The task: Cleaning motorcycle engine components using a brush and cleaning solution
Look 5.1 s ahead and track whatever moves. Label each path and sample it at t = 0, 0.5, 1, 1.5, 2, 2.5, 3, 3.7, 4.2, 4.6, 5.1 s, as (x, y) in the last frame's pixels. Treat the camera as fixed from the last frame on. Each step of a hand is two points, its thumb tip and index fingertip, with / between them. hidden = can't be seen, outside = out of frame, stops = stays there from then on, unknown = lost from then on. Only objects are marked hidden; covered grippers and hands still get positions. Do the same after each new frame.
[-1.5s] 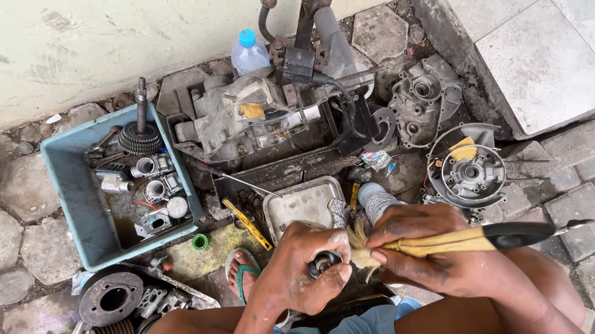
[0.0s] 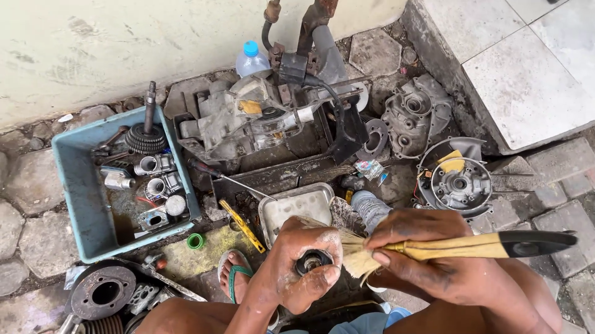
yellow paintbrush with black-tipped handle: (460, 248) (433, 222) (436, 194) (434, 209) (442, 199) (434, 206) (437, 222) (434, 213) (438, 205) (437, 220) (451, 224)
metal sector gear with shaft: (319, 260) (321, 234) (318, 218) (308, 216) (326, 225) (326, 226) (330, 239) (316, 211) (327, 211) (318, 204) (316, 211)
left hand: (340, 267)/(335, 275) (343, 235)/(337, 245) (330, 217)/(342, 204) (318, 212)/(325, 148) (345, 228)/(341, 158) (344, 235)/(348, 168) (349, 250)/(350, 174) (329, 215)/(315, 150) (333, 211)/(329, 153) (321, 201)/(320, 145) (299, 201)/(301, 141)
right hand: (378, 257)/(369, 250) (366, 239)/(358, 234) (364, 201)/(353, 197) (355, 219)/(346, 207) (362, 204)/(353, 192) (361, 220)/(345, 202) (357, 217)/(353, 202) (357, 218)/(352, 207) (370, 213)/(361, 204) (368, 235)/(359, 234) (380, 210)/(382, 197)

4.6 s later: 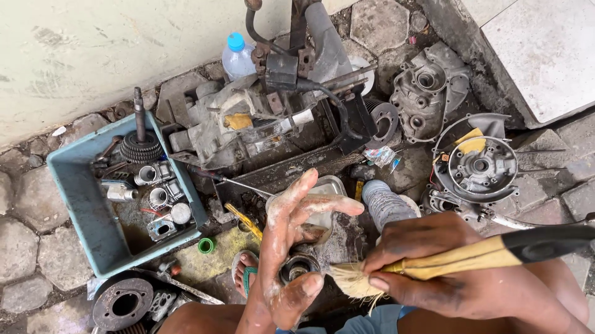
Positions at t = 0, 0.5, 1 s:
yellow paintbrush with black-tipped handle: (462, 259) (480, 266) (471, 272)
left hand: (314, 275)/(314, 175) (288, 267)/(293, 162) (313, 265)/(324, 183)
right hand: (378, 279)/(368, 271) (391, 242)/(393, 230) (379, 279)/(371, 262)

